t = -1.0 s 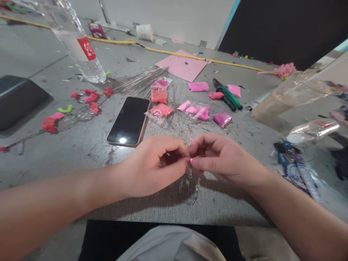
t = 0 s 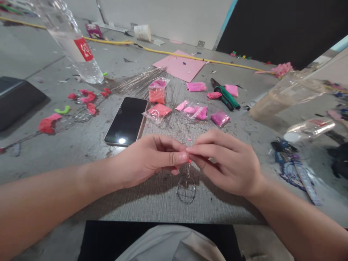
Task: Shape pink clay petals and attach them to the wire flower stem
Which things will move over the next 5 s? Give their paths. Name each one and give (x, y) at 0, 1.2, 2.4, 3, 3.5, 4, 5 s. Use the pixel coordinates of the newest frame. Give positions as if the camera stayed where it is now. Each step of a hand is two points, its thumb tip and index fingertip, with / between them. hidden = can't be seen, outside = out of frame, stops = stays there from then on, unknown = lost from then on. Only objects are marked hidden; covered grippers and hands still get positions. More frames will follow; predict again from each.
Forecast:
tiny pink clay flower bud: (189, 139) (189, 139) (189, 139) (189, 139) (189, 139) (192, 141) (198, 146)
small pink clay petal: hidden hidden (184, 166) (205, 172) (238, 169) (225, 120) (212, 158)
left hand: (191, 155)/(190, 158) (193, 161)/(187, 176) (181, 168)/(178, 175) (185, 160)/(180, 170) (180, 150)/(182, 146) (181, 143)/(183, 137) (200, 140)/(204, 142)
right hand: (196, 157)/(187, 157) (185, 164)/(186, 163) (183, 171)/(185, 161) (198, 175)/(200, 159) (236, 180)/(220, 163) (223, 121)/(220, 136) (208, 156)/(209, 161)

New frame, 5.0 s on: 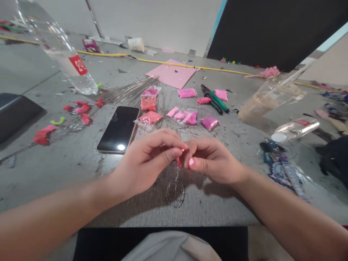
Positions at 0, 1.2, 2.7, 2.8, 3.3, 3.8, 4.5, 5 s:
tiny pink clay flower bud: (183, 150) (188, 164) (186, 161) (185, 161) (180, 148) (176, 145) (171, 149) (168, 152)
left hand: (182, 145)/(185, 146) (187, 163)/(194, 166) (185, 167)/(188, 163) (185, 167)/(189, 161) (181, 154)/(182, 152) (176, 148)/(178, 149) (164, 149)/(174, 152) (162, 147)/(166, 148)
right hand: (186, 160)/(191, 164) (185, 170)/(193, 172) (185, 161)/(190, 168) (184, 160)/(189, 167) (183, 148)/(189, 156) (184, 136)/(183, 138) (182, 142)/(180, 142) (184, 137)/(188, 143)

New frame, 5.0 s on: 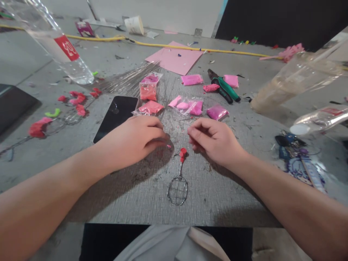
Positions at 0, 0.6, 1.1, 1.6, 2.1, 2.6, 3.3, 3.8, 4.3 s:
oval lump of pink clay: hidden (154, 126) (174, 144) (170, 148) (160, 131) (162, 133) (175, 138) (160, 129) (161, 129)
left hand: (163, 141)/(167, 142) (159, 130)/(162, 123) (180, 150)/(181, 144) (182, 152)/(183, 153) (168, 135)/(166, 130) (165, 135)/(166, 134) (183, 143)/(184, 141) (162, 132)/(167, 130) (160, 133)/(166, 128)
right hand: (187, 130)/(191, 137) (198, 122)/(191, 117) (184, 149)/(178, 144) (186, 154)/(178, 157) (199, 130)/(196, 137) (187, 134)/(189, 139) (187, 145)/(179, 145) (189, 135)/(188, 139) (185, 139)/(185, 141)

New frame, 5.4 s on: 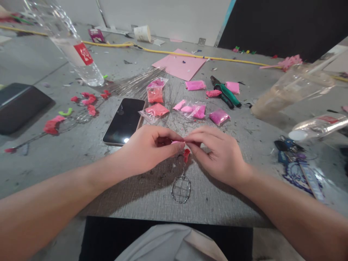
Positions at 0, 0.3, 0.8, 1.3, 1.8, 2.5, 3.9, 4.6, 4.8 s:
oval lump of pink clay: (177, 143) (169, 134) (164, 129) stops
tiny pink clay flower bud: (173, 147) (173, 147) (173, 147) hidden hidden hidden hidden hidden (180, 142)
small pink clay petal: hidden hidden hidden (186, 150) (186, 159) (184, 162) (188, 156) (194, 138) (196, 136)
left hand: (185, 145)/(185, 145) (175, 137)/(173, 137) (167, 132)/(171, 127) (187, 151)/(186, 145) (191, 162)/(188, 165) (184, 164)/(185, 164) (184, 155)/(185, 158) (174, 146)/(177, 148) (178, 142)/(180, 144)
right hand: (192, 141)/(187, 142) (193, 133)/(194, 134) (190, 137)/(190, 138) (189, 149)/(193, 150) (181, 167)/(187, 164) (187, 166)/(185, 166) (185, 158)/(192, 151) (191, 139)/(197, 140) (195, 137)/(198, 140)

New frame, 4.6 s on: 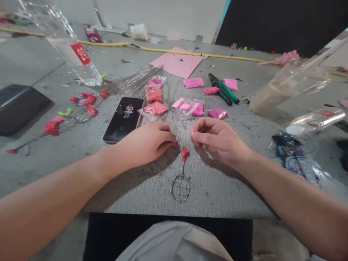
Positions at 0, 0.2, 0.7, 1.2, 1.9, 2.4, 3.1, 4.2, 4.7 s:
tiny pink clay flower bud: hidden (179, 138) (189, 148) (189, 150) (191, 150) (195, 163) (194, 171) (193, 167) (183, 146)
small pink clay petal: (193, 133) (195, 131) (194, 151) (193, 152) (192, 150) (196, 164) (195, 172) hidden hidden
left hand: (174, 143)/(176, 145) (178, 139)/(179, 141) (190, 149)/(194, 149) (189, 151)/(194, 150) (189, 153)/(201, 150) (195, 167)/(212, 163) (196, 171)/(199, 175) (194, 171)/(211, 175) (179, 147)/(186, 149)
right hand: (190, 135)/(196, 136) (193, 132)/(196, 136) (192, 156)/(190, 166) (192, 156)/(191, 169) (191, 155)/(192, 167) (196, 164)/(215, 186) (194, 173)/(211, 192) (188, 178)/(207, 184) (202, 134)/(208, 153)

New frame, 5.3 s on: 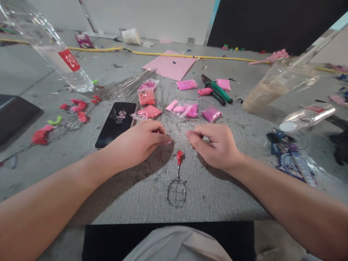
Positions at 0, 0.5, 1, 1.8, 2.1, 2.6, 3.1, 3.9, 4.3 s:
oval lump of pink clay: (157, 132) (157, 132) (157, 132) (171, 140) (171, 143) (166, 141) (156, 132) (155, 126) (155, 126)
tiny pink clay flower bud: (172, 141) (165, 140) (167, 143) (167, 143) (167, 143) (167, 143) (167, 143) hidden hidden
small pink clay petal: hidden hidden hidden hidden hidden (193, 138) (182, 135) (178, 145) (177, 138)
left hand: (163, 141)/(172, 143) (162, 140)/(165, 141) (157, 133)/(161, 129) (178, 144)/(178, 143) (178, 147)/(178, 146) (173, 143)/(171, 144) (157, 134)/(161, 131) (176, 146)/(178, 152) (175, 143)/(181, 144)
right hand: (188, 133)/(203, 149) (188, 134)/(201, 149) (188, 134)/(202, 149) (182, 145)/(180, 146) (181, 147)/(180, 149) (194, 137)/(196, 146) (183, 138)/(182, 139) (180, 149)/(184, 156) (184, 145)/(179, 142)

